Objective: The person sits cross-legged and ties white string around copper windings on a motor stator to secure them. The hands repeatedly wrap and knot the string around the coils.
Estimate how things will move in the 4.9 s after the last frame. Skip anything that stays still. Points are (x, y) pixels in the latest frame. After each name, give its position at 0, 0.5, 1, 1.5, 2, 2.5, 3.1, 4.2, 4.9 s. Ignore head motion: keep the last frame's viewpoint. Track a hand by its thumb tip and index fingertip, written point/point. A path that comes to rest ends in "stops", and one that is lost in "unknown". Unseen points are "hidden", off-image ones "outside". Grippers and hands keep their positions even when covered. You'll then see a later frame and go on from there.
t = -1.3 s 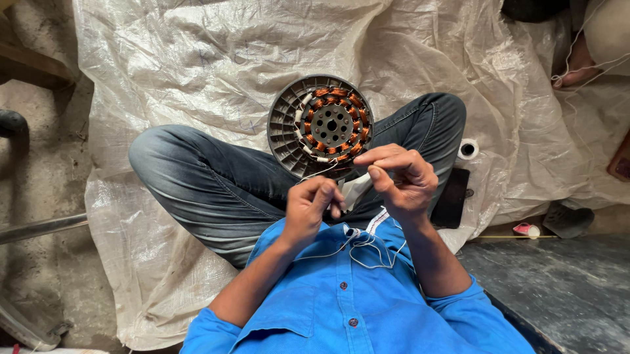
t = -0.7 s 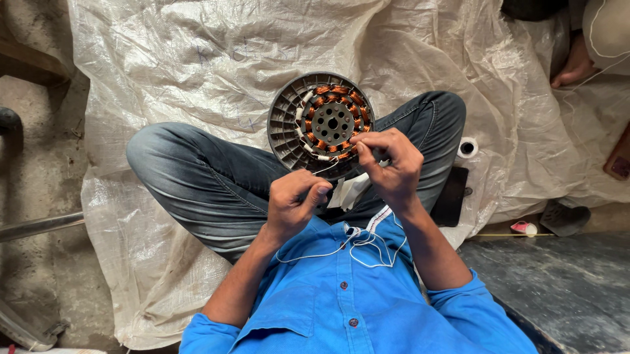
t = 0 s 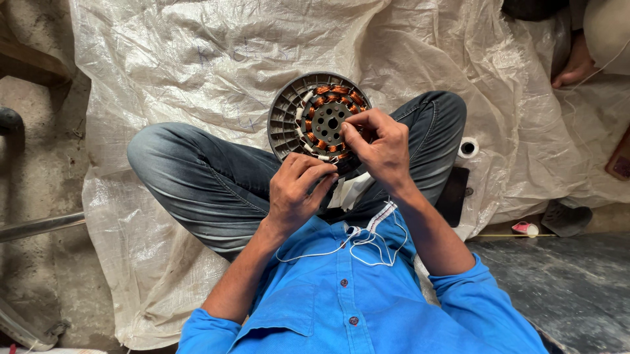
white string: (379, 221) (385, 197) (349, 169) (317, 202) (360, 158) (332, 208) (300, 199) (383, 155) (400, 154)
left hand: (335, 177)/(332, 167) (341, 167)/(344, 155) (343, 180)/(345, 171) (354, 205)/(356, 201) (350, 209)/(353, 206) (366, 220)/(369, 219) (332, 204)/(341, 200) (298, 164)/(313, 172) (307, 170)/(315, 182)
right hand: (346, 125)/(347, 123) (349, 134)/(351, 129) (352, 159)/(358, 143) (313, 275)/(298, 255) (373, 182)/(374, 171) (351, 269)/(342, 258) (352, 193)/(357, 190) (470, 140)/(492, 133) (511, 137)/(520, 135)

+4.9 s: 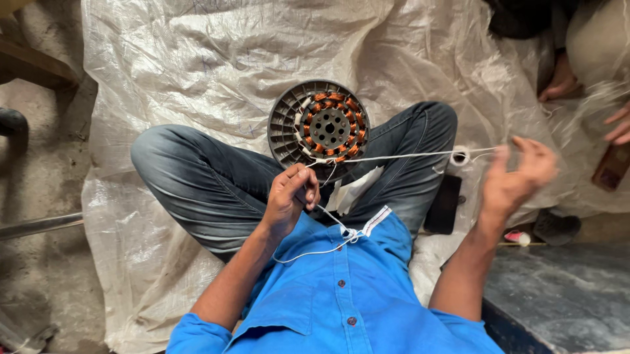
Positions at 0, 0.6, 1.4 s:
white string: (394, 157) (392, 155) (352, 168)
right hand: (498, 143)/(507, 142) (470, 147)/(469, 150) (350, 178)/(361, 163)

